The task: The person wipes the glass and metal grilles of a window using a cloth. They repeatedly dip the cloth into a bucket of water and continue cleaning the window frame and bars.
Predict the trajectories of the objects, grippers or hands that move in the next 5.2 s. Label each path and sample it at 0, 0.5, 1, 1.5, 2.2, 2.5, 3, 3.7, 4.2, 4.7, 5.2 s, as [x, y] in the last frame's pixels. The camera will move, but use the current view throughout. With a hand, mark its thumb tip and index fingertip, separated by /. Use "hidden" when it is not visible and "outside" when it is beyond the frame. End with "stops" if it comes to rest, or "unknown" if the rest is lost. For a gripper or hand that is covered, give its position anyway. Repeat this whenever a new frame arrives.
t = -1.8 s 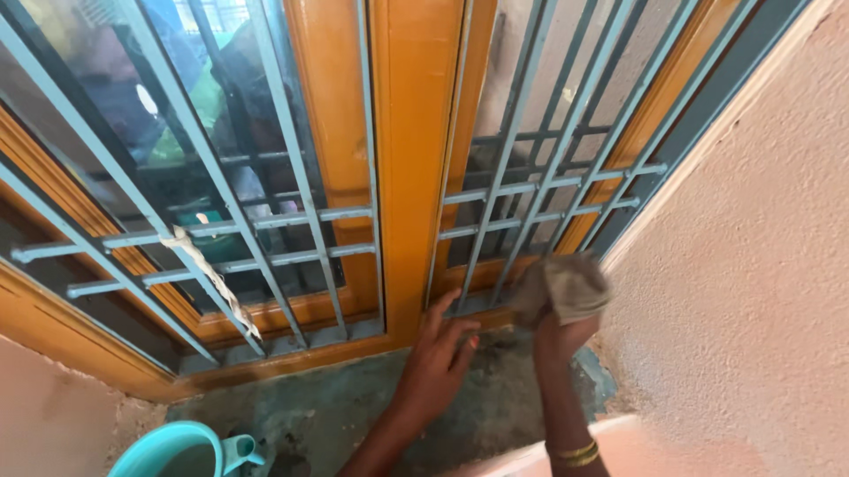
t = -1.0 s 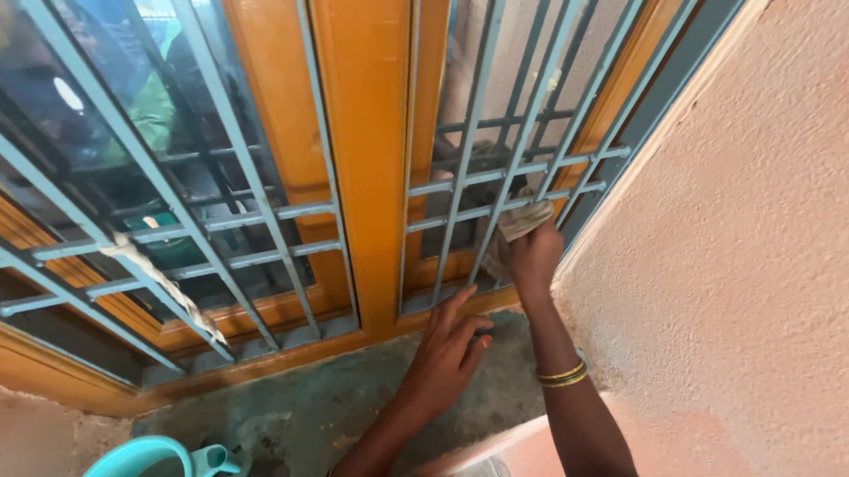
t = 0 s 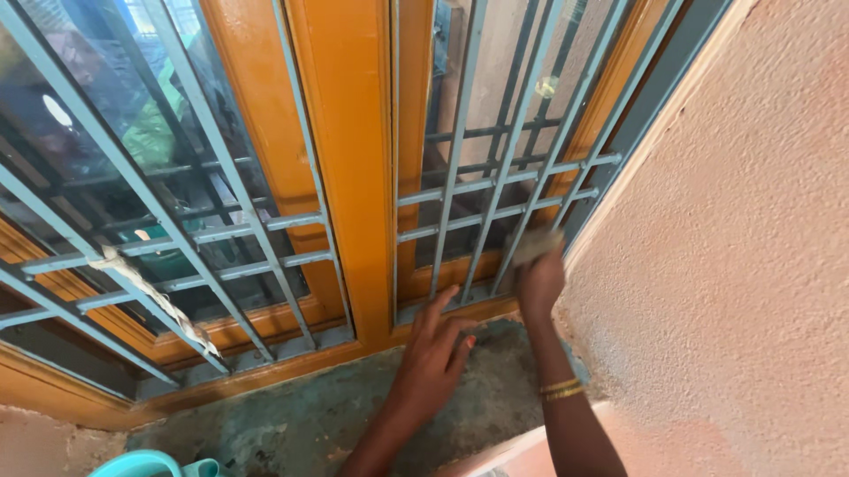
grey-brown checked cloth: [535, 250] [602, 194] [583, 199] [629, 95] [644, 21] [609, 90] [595, 116] [557, 102] outside [564, 125] [516, 39]
left hand: [468, 340]/[470, 327] [475, 345]/[476, 331] [476, 351]/[474, 335] [489, 355]/[487, 339] [526, 356]/[529, 346] [516, 355]/[518, 343] [500, 361]/[503, 346] [485, 181]/[453, 112] [465, 131]/[454, 137] [469, 133]/[460, 153] [462, 135]/[455, 140]
right hand: [529, 251]/[542, 240] [603, 187]/[631, 172] [567, 191]/[616, 175] [621, 98]/[665, 73] [636, 25]/[670, 2] [608, 90]/[630, 77] [598, 107]/[619, 94] [554, 108]/[570, 101] outside [559, 107]/[576, 101] [517, 47]/[536, 39]

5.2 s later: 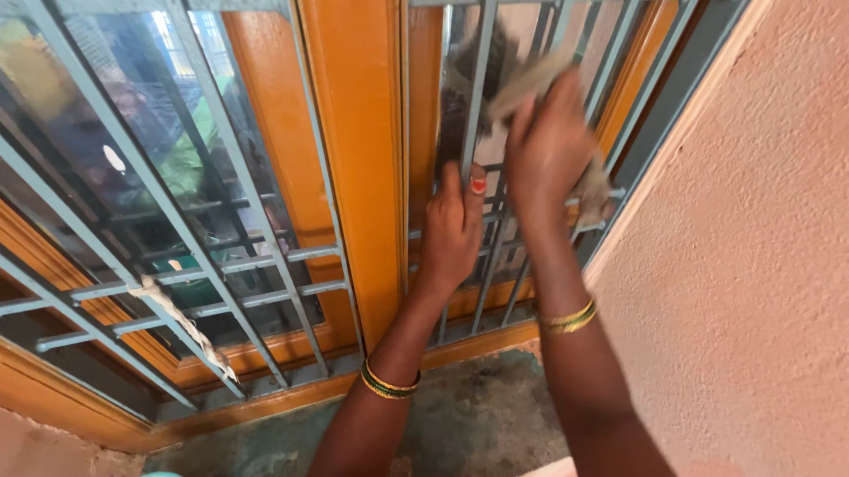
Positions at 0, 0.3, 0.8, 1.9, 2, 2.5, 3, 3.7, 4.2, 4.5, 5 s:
grey-brown checked cloth: [531, 85] [505, 156] [514, 147] [450, 183] [451, 141] [469, 190] [474, 101] outside outside outside outside
left hand: [480, 176]/[473, 179] [478, 178]/[458, 146] [485, 194]/[462, 151] [462, 268]/[450, 238] [464, 267]/[464, 232] [469, 235]/[466, 197] [468, 182]/[462, 171] [458, 183]/[461, 190] [451, 189]/[457, 185] [452, 188]/[455, 180] [462, 194]/[463, 183]
right hand: [532, 92]/[550, 85] [507, 168]/[527, 156] [514, 157]/[533, 153] [461, 186]/[470, 177] [468, 133]/[484, 111] [476, 197]/[471, 198] unknown

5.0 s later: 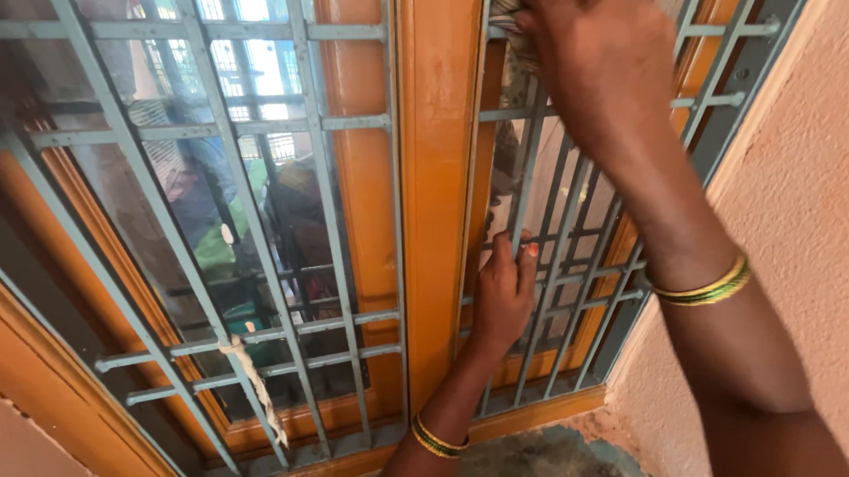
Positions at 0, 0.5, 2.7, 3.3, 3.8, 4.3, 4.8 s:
grey-brown checked cloth: [515, 33] [579, 44] hidden [760, 174] [745, 102] [700, 150] [712, 135]
left hand: [529, 250]/[527, 240] [533, 254]/[532, 238] [543, 245]/[541, 226] [546, 248]/[543, 228] [544, 247]/[543, 225] [546, 254]/[544, 230] [549, 255]/[542, 227]
right hand: [523, 13]/outside [603, 12]/[613, 6] unknown

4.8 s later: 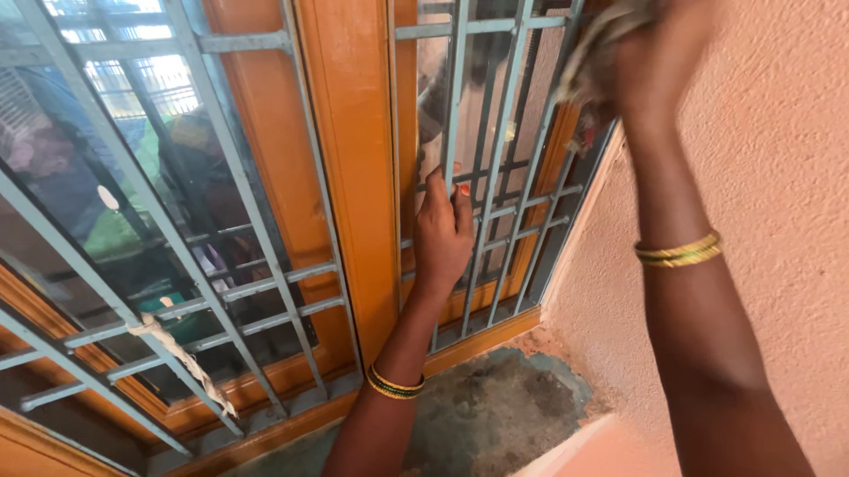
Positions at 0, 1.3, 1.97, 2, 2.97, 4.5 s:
grey-brown checked cloth: [597, 56] [523, 59] [481, 34] [474, 41] [403, 100] [194, 62]
left hand: [460, 191]/[451, 164] [456, 192]/[442, 168] [447, 195]/[434, 168] [447, 195]/[433, 168] [391, 260]/[381, 222] [269, 244]/[256, 220]
right hand: [648, 29]/outside [559, 35]/[544, 20] [485, 64]/[469, 33] [484, 69]/[470, 40] [428, 92]/[393, 69] outside/[252, 23]

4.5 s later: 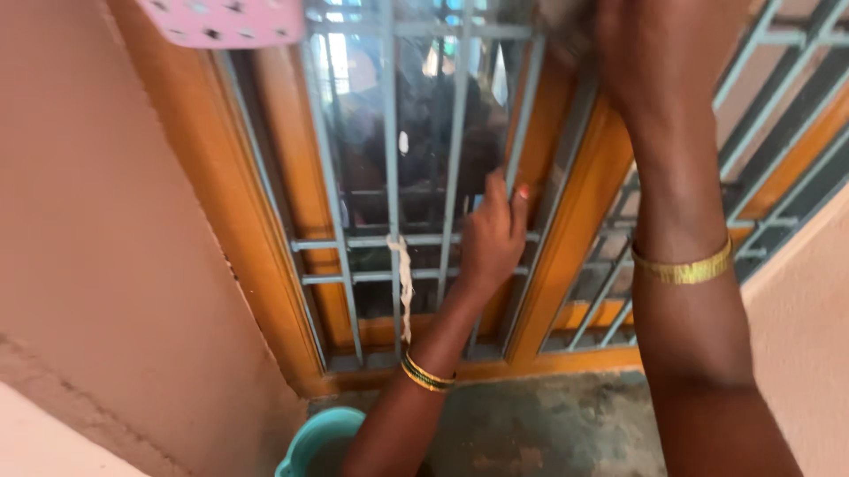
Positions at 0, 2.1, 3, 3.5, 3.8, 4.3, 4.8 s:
grey-brown checked cloth: [568, 29] hidden [423, 35] outside [393, 3] [390, 51] [391, 257]
left hand: [522, 189]/[513, 168] [397, 188]/[410, 188] [392, 199]/[397, 181] [391, 196]/[394, 180] [393, 196]/[389, 174] [400, 206]/[384, 176] [378, 317]/[345, 271]

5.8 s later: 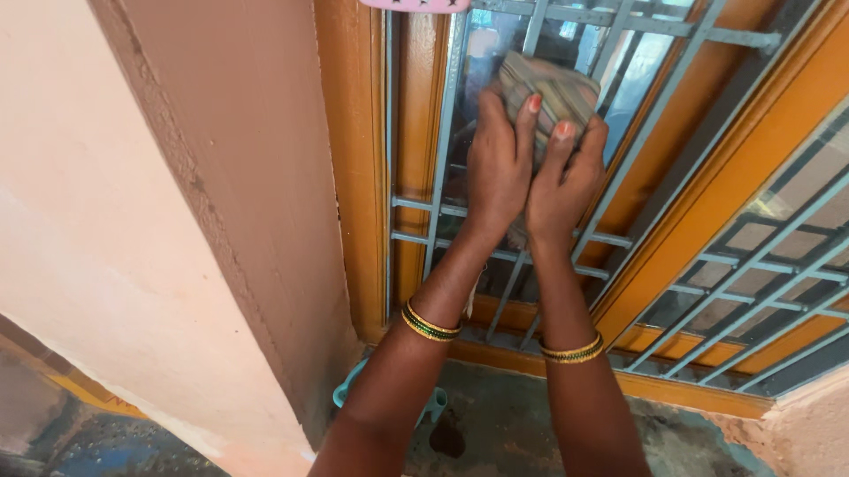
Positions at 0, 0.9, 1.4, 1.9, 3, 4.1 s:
grey-brown checked cloth: [547, 101] [573, 41] [534, 125] [554, 64] [603, 129] [643, 50]
left hand: [535, 102]/[510, 86] [551, 43]/[523, 35] [521, 123]/[499, 125] [537, 80]/[512, 82] [565, 156]/[560, 128] [629, 58]/[588, 40]
right hand: [567, 125]/[569, 114] [594, 49]/[595, 57] [554, 121]/[555, 129] [573, 81]/[574, 88] [627, 164]/[660, 152] [670, 54]/[676, 53]

